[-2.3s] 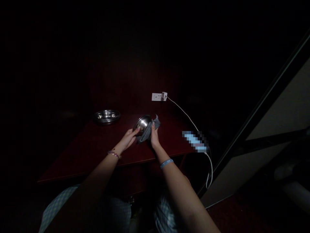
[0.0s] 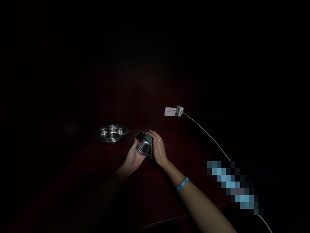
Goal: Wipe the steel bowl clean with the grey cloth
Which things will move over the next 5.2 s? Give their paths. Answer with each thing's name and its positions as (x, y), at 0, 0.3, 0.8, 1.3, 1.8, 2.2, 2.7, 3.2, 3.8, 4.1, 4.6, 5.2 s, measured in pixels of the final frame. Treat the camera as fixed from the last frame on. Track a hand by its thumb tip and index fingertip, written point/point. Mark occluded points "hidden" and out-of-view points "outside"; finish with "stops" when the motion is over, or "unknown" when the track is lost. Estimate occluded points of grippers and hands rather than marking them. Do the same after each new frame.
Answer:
grey cloth: (150, 144) (150, 141) (147, 142) (146, 145) (153, 142) (155, 141) (159, 141) (157, 145) (160, 145) (157, 144) (154, 146) (148, 147)
left hand: (139, 139)/(145, 135) (137, 140)/(141, 135) (138, 141)/(144, 136) (140, 141)/(147, 137) (142, 141)/(149, 138) (139, 140)/(144, 137) (138, 140)/(142, 137) (137, 138)/(142, 136) (139, 143)/(144, 140) (136, 141)/(140, 137) (134, 139)/(139, 138) (136, 139)/(145, 139)
right hand: (154, 139)/(147, 132) (145, 144)/(139, 136) (142, 146)/(143, 132) (144, 143)/(148, 131) (152, 137)/(152, 133) (157, 135)/(155, 133) (160, 135)/(157, 135) (157, 134)/(151, 139) (162, 136)/(156, 137) (160, 135)/(154, 135) (157, 135)/(150, 138) (146, 146)/(147, 148)

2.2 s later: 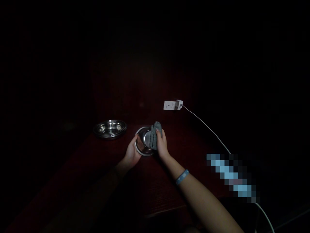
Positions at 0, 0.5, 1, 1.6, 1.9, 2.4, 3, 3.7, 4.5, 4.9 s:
grey cloth: (155, 135) (158, 135) (156, 139) (160, 139) (157, 138) (154, 140) (148, 141) (142, 146) (154, 135) (153, 134)
right hand: (157, 129)/(155, 127) (160, 129)/(156, 129) (157, 128)/(151, 133) (162, 130)/(156, 131) (160, 129)/(154, 129) (156, 130)/(149, 133) (146, 140)/(147, 142) (143, 142)/(142, 145) (159, 130)/(155, 130) (153, 132)/(152, 128)

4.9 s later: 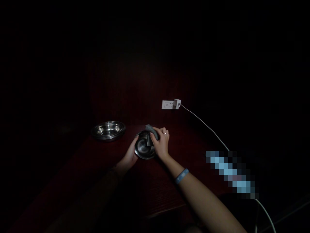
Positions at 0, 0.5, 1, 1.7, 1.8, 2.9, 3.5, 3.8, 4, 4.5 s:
grey cloth: (152, 134) (143, 139) (140, 144) (141, 142) (141, 142) (140, 143) (148, 133) (145, 137) (145, 140) (152, 139)
right hand: (151, 132)/(151, 128) (146, 138)/(147, 132) (143, 142)/(142, 138) (136, 149)/(135, 141) (136, 149)/(135, 143) (134, 155)/(134, 149) (141, 145)/(141, 143) (139, 150)/(135, 146) (142, 141)/(137, 141) (159, 128)/(157, 130)

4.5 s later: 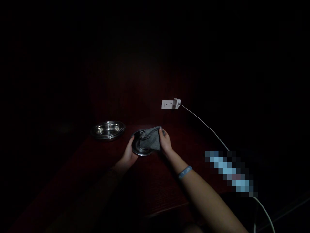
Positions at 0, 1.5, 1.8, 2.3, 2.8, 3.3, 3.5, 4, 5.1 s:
right hand: (159, 127)/(157, 130) (157, 130)/(156, 133) (157, 131)/(157, 133) (157, 129)/(156, 132) (157, 130)/(155, 132) (157, 131)/(156, 132) (157, 130)/(156, 132) (157, 131)/(156, 133) (154, 132)/(154, 135)

